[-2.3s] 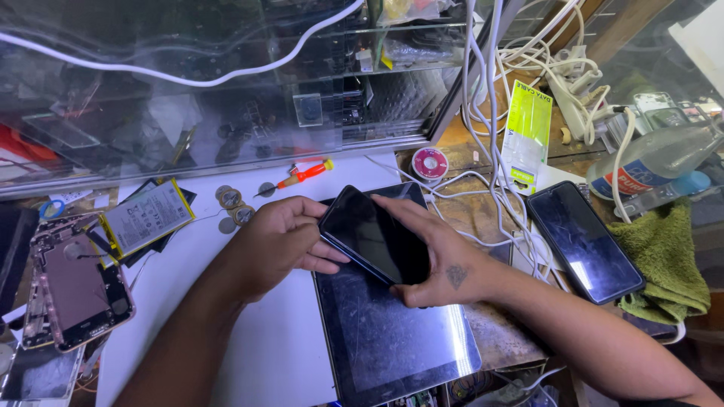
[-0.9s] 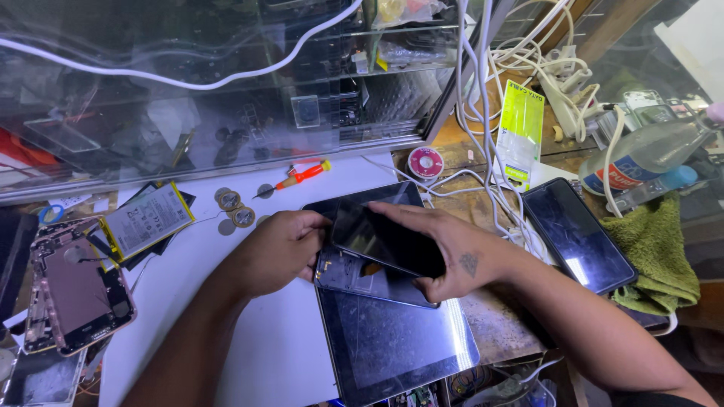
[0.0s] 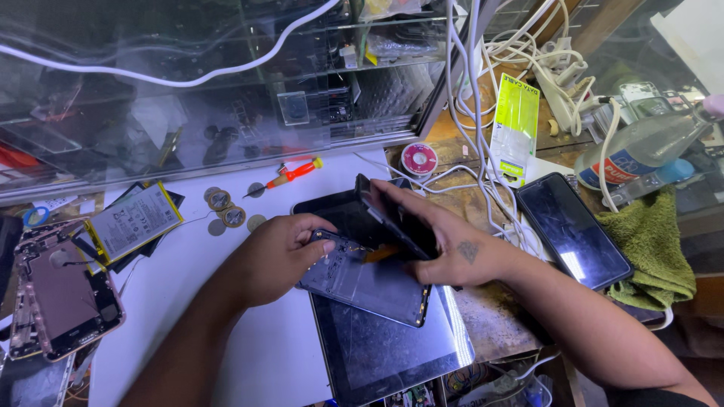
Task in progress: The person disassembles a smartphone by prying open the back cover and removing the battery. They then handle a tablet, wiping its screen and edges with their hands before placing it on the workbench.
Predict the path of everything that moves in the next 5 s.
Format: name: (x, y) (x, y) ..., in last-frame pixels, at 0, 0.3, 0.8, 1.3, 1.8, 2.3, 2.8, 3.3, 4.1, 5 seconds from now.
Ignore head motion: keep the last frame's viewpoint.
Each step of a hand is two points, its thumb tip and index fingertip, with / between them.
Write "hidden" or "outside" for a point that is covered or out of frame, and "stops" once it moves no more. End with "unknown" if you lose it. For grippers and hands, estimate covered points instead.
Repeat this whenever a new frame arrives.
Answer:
smartphone display assembly: (396, 219) (415, 213) (398, 243) (392, 263) (390, 269) (391, 227) stops
dark blue smartphone back cover: (364, 279) (359, 288) (345, 306) (340, 304) (349, 307) (379, 296) (378, 292) (383, 300) (390, 303) (391, 303)
left hand: (331, 249)/(336, 238) (325, 243)/(338, 236) (325, 234)/(346, 226) (333, 228)/(343, 227) (335, 228)/(345, 223) (331, 235)/(345, 216) (355, 265)/(346, 214) (362, 285)/(347, 231) (367, 296)/(359, 250) (367, 284)/(364, 250)
right hand: (415, 271)/(378, 181) (427, 235)/(383, 208) (397, 249)/(406, 200) (396, 270)/(414, 229) (399, 277)/(413, 236) (391, 275)/(378, 249) (397, 271)/(390, 257) (394, 278)/(383, 261) (397, 274)/(389, 264) (400, 273)/(389, 258)

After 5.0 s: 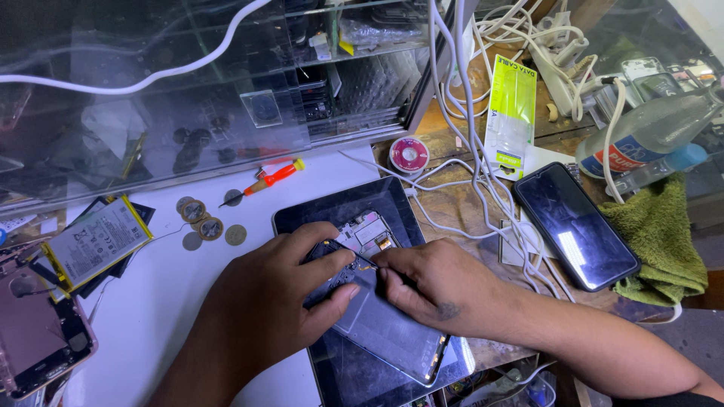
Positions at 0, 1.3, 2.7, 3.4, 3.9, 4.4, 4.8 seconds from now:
dark blue smartphone back cover: (377, 315) (368, 300) (369, 332) (370, 334) (364, 337) stops
left hand: (350, 297)/(345, 260) (338, 275)/(325, 232) (322, 270)/(331, 252) (325, 266)/(332, 261) (340, 305)/(347, 282) (335, 302)/(341, 295) (338, 306)/(341, 297)
right hand: (385, 282)/(374, 264) (384, 268)/(374, 263) (386, 298)/(363, 291) (395, 298)/(365, 290) (377, 314)/(354, 294) (378, 330)/(363, 303) (378, 323)/(365, 304)

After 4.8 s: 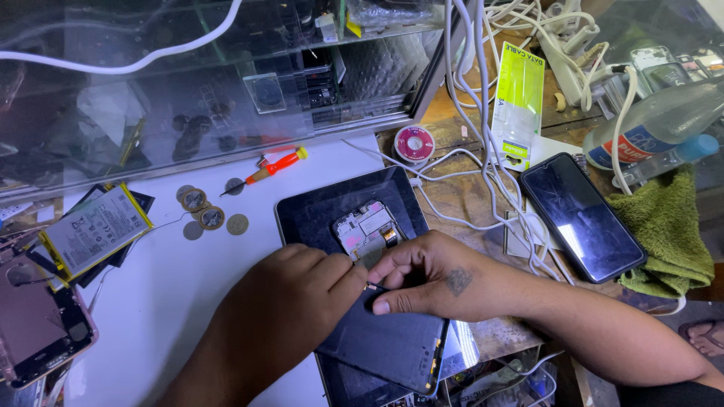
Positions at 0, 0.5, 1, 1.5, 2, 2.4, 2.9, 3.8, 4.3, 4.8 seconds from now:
smartphone display assembly: (371, 237) (371, 237) (371, 237) (371, 237) (371, 237) (371, 237) (371, 237) (371, 237) (371, 237) (433, 365)
dark blue smartphone back cover: (368, 330) (372, 336) (376, 337) (375, 331) (381, 333) (385, 332) (382, 334) (391, 229) (383, 220) (387, 201)
left hand: (340, 296)/(344, 287) (339, 310)/(340, 299) (344, 312)/(354, 298) (310, 292)/(335, 272) (322, 300)/(330, 294) (324, 308)/(328, 299) (315, 295)/(325, 286) (340, 253)/(315, 222) (366, 273)/(316, 237) (354, 282)/(309, 250)
right hand: (380, 313)/(367, 293) (380, 313)/(368, 299) (388, 305)/(381, 296) (388, 298)/(388, 296) (389, 296)/(390, 295) (389, 298)/(393, 295) (393, 300)/(395, 299) (420, 200)/(418, 199) (422, 174)/(404, 178) (411, 170)/(385, 176)

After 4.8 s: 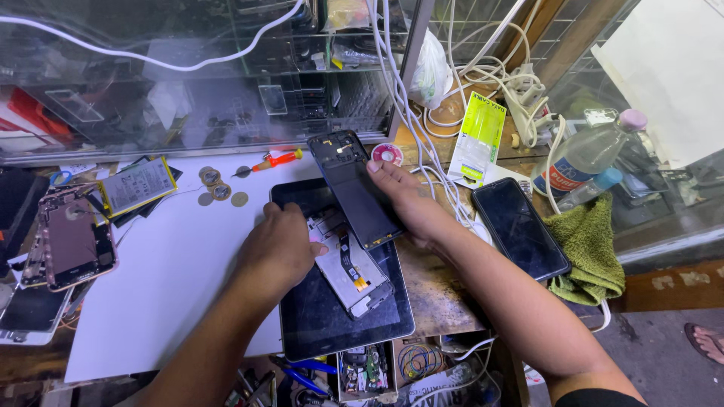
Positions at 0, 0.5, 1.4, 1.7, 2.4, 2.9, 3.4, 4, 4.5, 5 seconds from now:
smartphone display assembly: (350, 262) (348, 263) (175, 276) (141, 265) (283, 247) (311, 262) (317, 263) (320, 269) (315, 278) (298, 292)
dark blue smartphone back cover: (355, 190) (356, 187) (325, 222) (319, 223) (333, 263) (326, 282) (327, 289) (331, 290) (329, 281) (313, 285)
left hand: (323, 251)/(292, 224) (337, 278)/(284, 220) (125, 249)/(161, 207) (63, 220)/(123, 169) (330, 191)/(220, 126) (349, 207)/(261, 151) (354, 221)/(279, 169) (352, 227)/(291, 179) (326, 224)/(294, 188) (263, 212)/(285, 216)
right hand: (373, 165)/(357, 172) (366, 169)/(344, 180) (366, 179)/(296, 197) (363, 183)/(289, 198) (360, 232)/(287, 237) (354, 240)/(285, 244) (349, 245)/(287, 245) (345, 246)/(292, 247) (342, 256)/(287, 257) (301, 294)/(274, 271)

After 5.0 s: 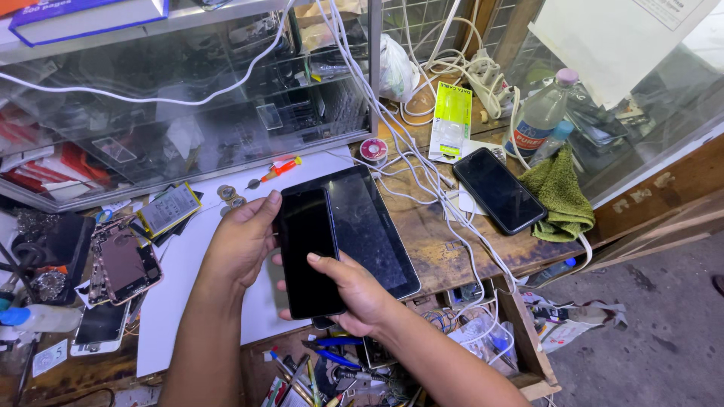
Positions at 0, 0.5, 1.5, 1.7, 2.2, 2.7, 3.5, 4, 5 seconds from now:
smartphone display assembly: (309, 252) (299, 270) (296, 277) (299, 277) (301, 281) (305, 288) (307, 289) (314, 288) (317, 284)
dark blue smartphone back cover: (322, 252) (312, 263) (311, 270) (313, 270) (317, 272) (320, 277) (322, 278) (328, 277) (325, 273)
left hand: (273, 197)/(292, 201) (292, 202)/(301, 213) (296, 212)/(303, 222) (300, 214)/(306, 223) (306, 241)/(311, 236) (308, 258)/(313, 251) (311, 259)/(316, 251) (318, 265)/(322, 257) (313, 276)/(316, 266)
right hand: (312, 254)/(288, 242) (301, 278)/(281, 262) (295, 289)/(279, 267) (296, 290)/(281, 267) (313, 274)/(290, 279) (318, 279)/(307, 280) (320, 277)/(315, 289) (322, 275)/(322, 288) (328, 284)/(326, 272)

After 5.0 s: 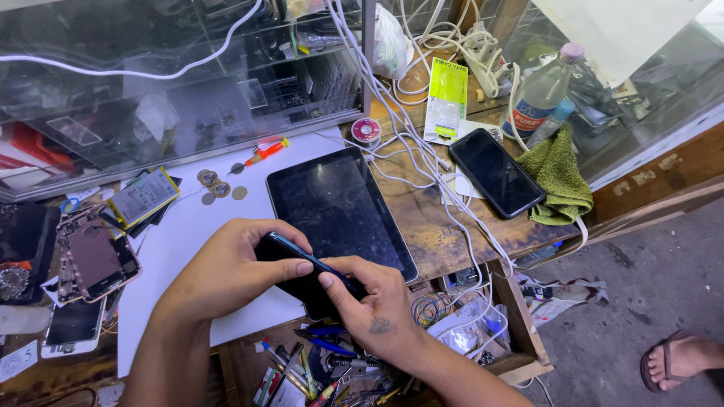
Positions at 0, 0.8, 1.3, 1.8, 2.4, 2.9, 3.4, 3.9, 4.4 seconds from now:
smartphone display assembly: (310, 278) (328, 241) (376, 223) (382, 221) (403, 196) (423, 176) (422, 196) (434, 198) (443, 201)
dark blue smartphone back cover: (318, 266) (317, 255) (383, 222) (369, 225) (393, 201) (421, 178) (418, 196) (437, 198) (449, 201)
black tablet: (338, 223) (338, 223) (338, 223) (329, 233) (346, 197) (381, 178) (363, 191) (289, 228) (187, 283)
left hand: (305, 270)/(308, 258) (226, 196)/(254, 191) (239, 225)/(229, 211) (317, 303)/(263, 278) (361, 269)/(308, 231) (411, 263)/(358, 215) (384, 267)/(327, 229) (243, 308)/(227, 282) (94, 386)/(111, 353)
right hand: (322, 278)/(319, 265) (361, 228)/(349, 236) (387, 213)/(379, 239) (403, 206)/(386, 218) (422, 191)/(402, 213) (432, 183)/(416, 208) (434, 184)/(417, 208) (447, 191)/(425, 209) (445, 196)/(431, 215)

